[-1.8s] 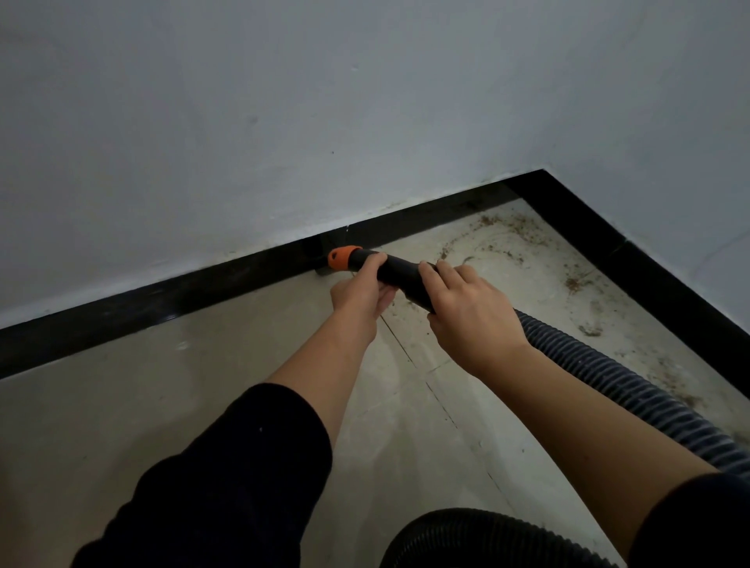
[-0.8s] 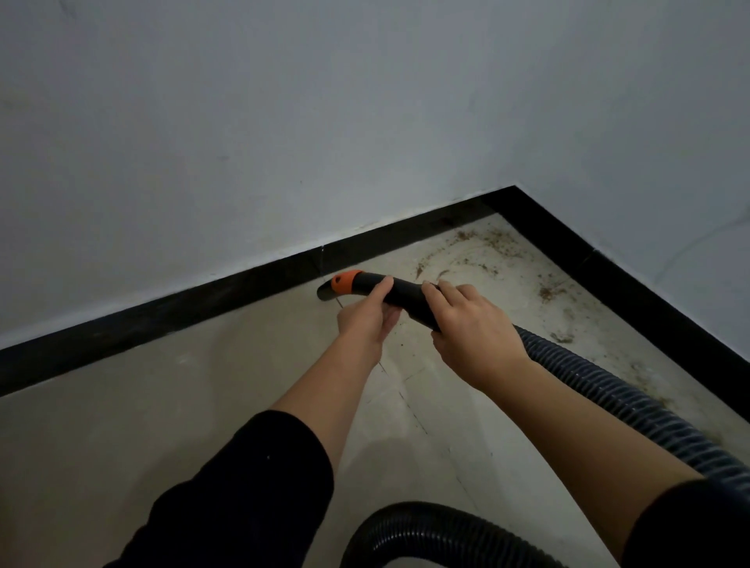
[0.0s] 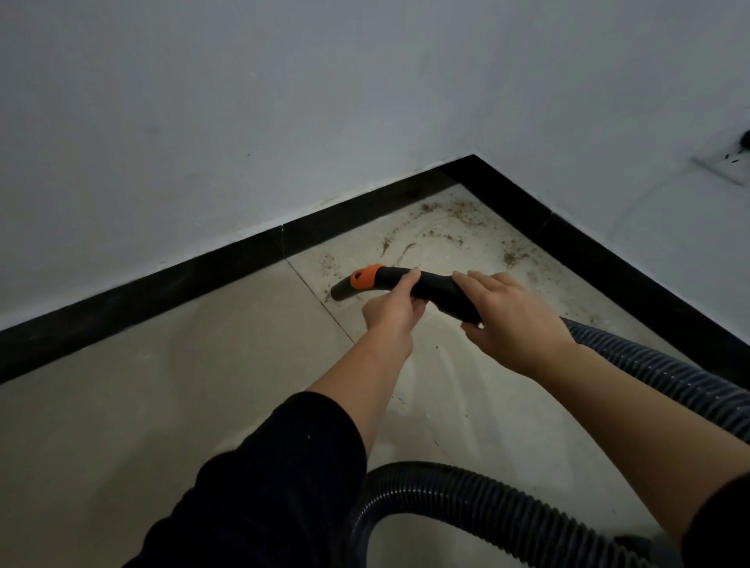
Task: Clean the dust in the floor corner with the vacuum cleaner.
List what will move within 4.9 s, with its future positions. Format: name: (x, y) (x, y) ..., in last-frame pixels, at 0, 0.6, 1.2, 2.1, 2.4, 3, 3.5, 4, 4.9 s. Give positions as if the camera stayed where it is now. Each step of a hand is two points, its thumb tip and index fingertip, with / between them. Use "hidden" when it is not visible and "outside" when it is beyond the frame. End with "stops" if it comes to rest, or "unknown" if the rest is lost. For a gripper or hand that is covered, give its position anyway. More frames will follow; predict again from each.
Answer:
black vacuum hose with orange-collared nozzle: (435, 288) (439, 298) (472, 302) (501, 317) (487, 318) (459, 320) (452, 331) (446, 336) (454, 302)
left hand: (423, 276)/(414, 288) (426, 286)/(417, 297) (460, 289)/(452, 302) (486, 304)/(477, 316) (471, 305)/(462, 317) (443, 307)/(435, 319) (435, 318)/(427, 329) (429, 325)/(422, 337) (437, 289)/(431, 299)
right hand: (460, 317)/(448, 271) (465, 323)/(451, 275) (502, 328)/(486, 283) (534, 342)/(517, 304) (520, 345)/(502, 304) (494, 345)/(473, 308) (491, 357)/(466, 321) (489, 357)/(461, 324) (471, 323)/(463, 279)

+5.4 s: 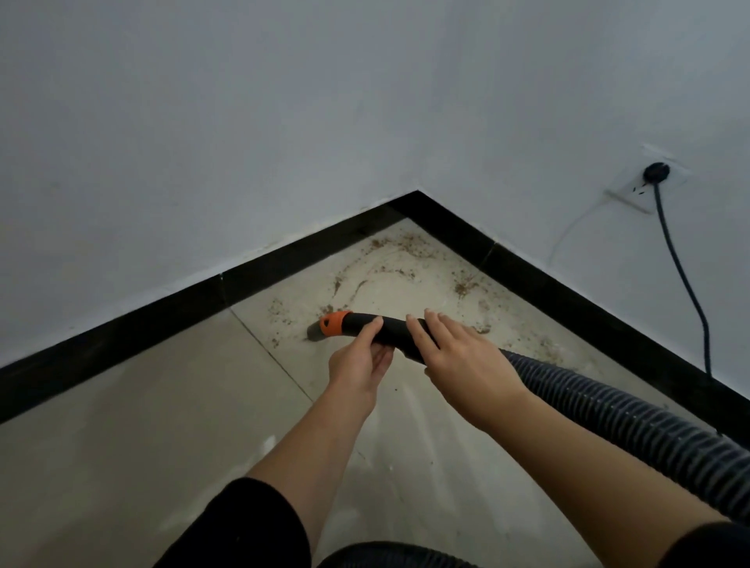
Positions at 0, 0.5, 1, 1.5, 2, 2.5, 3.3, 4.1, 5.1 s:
black vacuum hose with orange-collared nozzle: (397, 333) (398, 325) (402, 322) (421, 328) (438, 336) (438, 332) (400, 331) (381, 333) (350, 344)
left hand: (385, 323)/(384, 329) (386, 314)/(385, 321) (390, 312)/(387, 320) (408, 317)/(406, 326) (426, 324)/(423, 334) (426, 323)/(423, 331) (387, 321)/(383, 330) (368, 324)/(363, 333) (335, 335)/(332, 346)
right hand: (450, 395)/(429, 327) (450, 380)/(432, 321) (451, 371)/(433, 313) (466, 374)/(450, 318) (487, 383)/(468, 326) (482, 379)/(467, 323) (445, 377)/(431, 321) (428, 381)/(412, 323) (403, 387)/(380, 331)

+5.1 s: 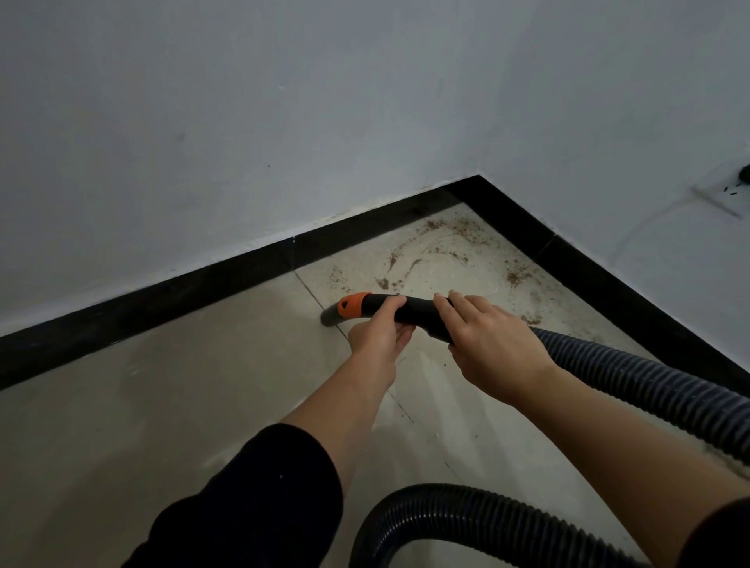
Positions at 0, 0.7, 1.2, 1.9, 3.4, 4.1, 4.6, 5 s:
black vacuum hose with orange-collared nozzle: (420, 312) (423, 312) (433, 303) (457, 307) (452, 302) (444, 293) (436, 291) (432, 293)
left hand: (406, 301)/(400, 312) (410, 302)/(403, 312) (420, 292)/(414, 302) (444, 294)/(435, 304) (440, 289)/(433, 300) (433, 281)/(426, 291) (424, 281)/(417, 289) (420, 281)/(413, 291)
right hand: (467, 358)/(451, 302) (469, 360)/(455, 304) (478, 352)/(465, 296) (502, 354)/(490, 300) (493, 341)/(481, 293) (485, 333)/(473, 283) (477, 338)/(467, 285) (472, 337)/(462, 286)

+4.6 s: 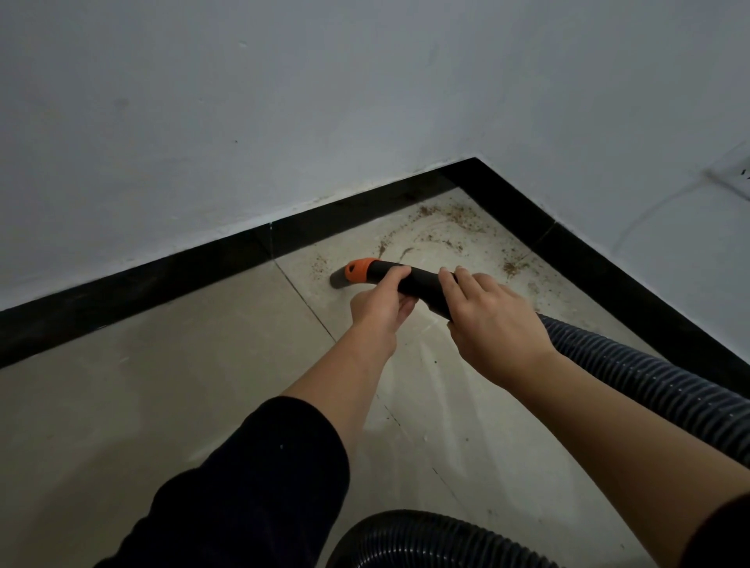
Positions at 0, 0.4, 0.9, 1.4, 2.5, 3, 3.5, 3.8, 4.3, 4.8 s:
black vacuum hose with orange-collared nozzle: (424, 285) (419, 287) (409, 293) (398, 298) (404, 279) (411, 275) (417, 275) (412, 271) (409, 267) (400, 263)
left hand: (410, 273)/(403, 282) (406, 273)/(399, 284) (397, 280)/(388, 291) (386, 284)/(379, 296) (390, 264)/(381, 276) (398, 262)/(390, 274) (406, 264)/(400, 274) (402, 260)/(395, 269) (397, 255)/(391, 264) (390, 252)/(386, 260)
right hand: (468, 336)/(458, 277) (463, 335)/(453, 279) (454, 338)/(441, 284) (441, 339)/(427, 284) (440, 313)/(428, 259) (444, 305)/(433, 253) (461, 317)/(450, 265) (452, 307)/(442, 256) (448, 312)/(441, 259) (436, 303)/(427, 252)

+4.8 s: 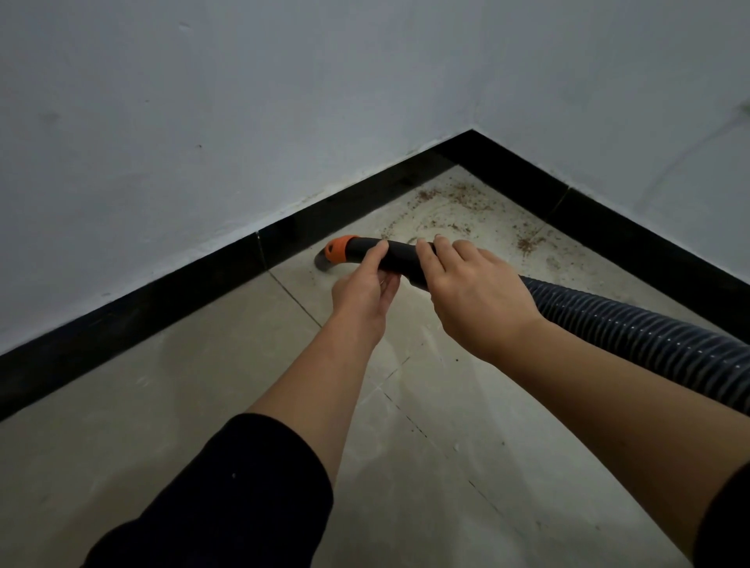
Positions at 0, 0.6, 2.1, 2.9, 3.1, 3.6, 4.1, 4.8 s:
black vacuum hose with orange-collared nozzle: (404, 259) (392, 261) (415, 289) (380, 311) (376, 313) (377, 303) (371, 271) (393, 249)
left hand: (391, 247)/(388, 258) (379, 249)/(375, 261) (399, 276)/(390, 291) (361, 298)/(353, 312) (359, 300)/(347, 316) (360, 291)/(349, 306) (354, 257)/(349, 268) (378, 237)/(379, 246)
right hand: (451, 300)/(433, 242) (431, 289)/(413, 232) (474, 334)/(453, 273) (442, 360)/(415, 291) (442, 363)/(414, 295) (439, 349)/(414, 285) (426, 317)/(406, 258) (439, 295)/(423, 234)

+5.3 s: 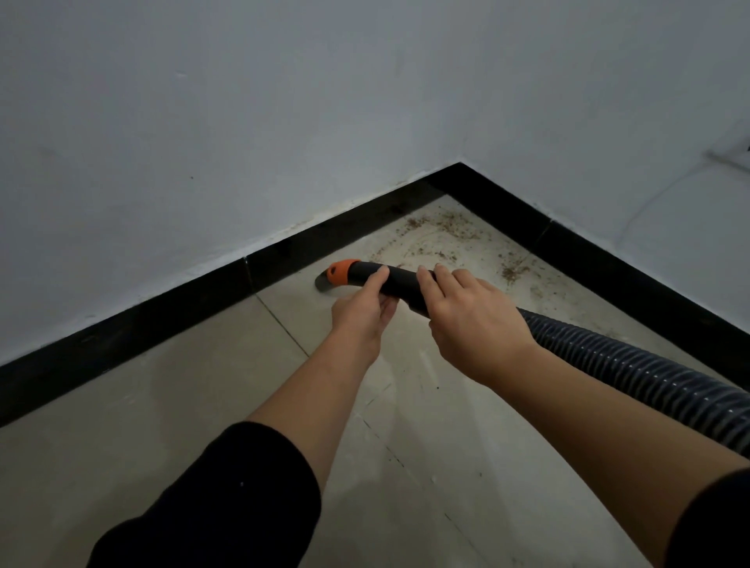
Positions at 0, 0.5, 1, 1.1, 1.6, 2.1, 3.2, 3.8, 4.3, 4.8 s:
black vacuum hose with orange-collared nozzle: (404, 285) (477, 312) (501, 324) (507, 321) (511, 317) (511, 277) (496, 287) (470, 290) (476, 286) (505, 288)
left hand: (388, 271)/(382, 284) (462, 300)/(455, 312) (485, 311)/(482, 322) (490, 307)/(483, 318) (495, 305)/(491, 317) (489, 266)/(491, 280) (482, 277)/(479, 293) (458, 279)/(455, 294) (466, 272)/(461, 289) (494, 275)/(490, 290)
right hand: (436, 309)/(422, 255) (526, 372)/(514, 308) (544, 357)/(528, 295) (551, 348)/(535, 284) (578, 378)/(559, 313) (589, 351)/(561, 277) (546, 318)/(523, 259) (524, 347)/(504, 286) (530, 334)/(512, 277) (555, 332)/(539, 278)

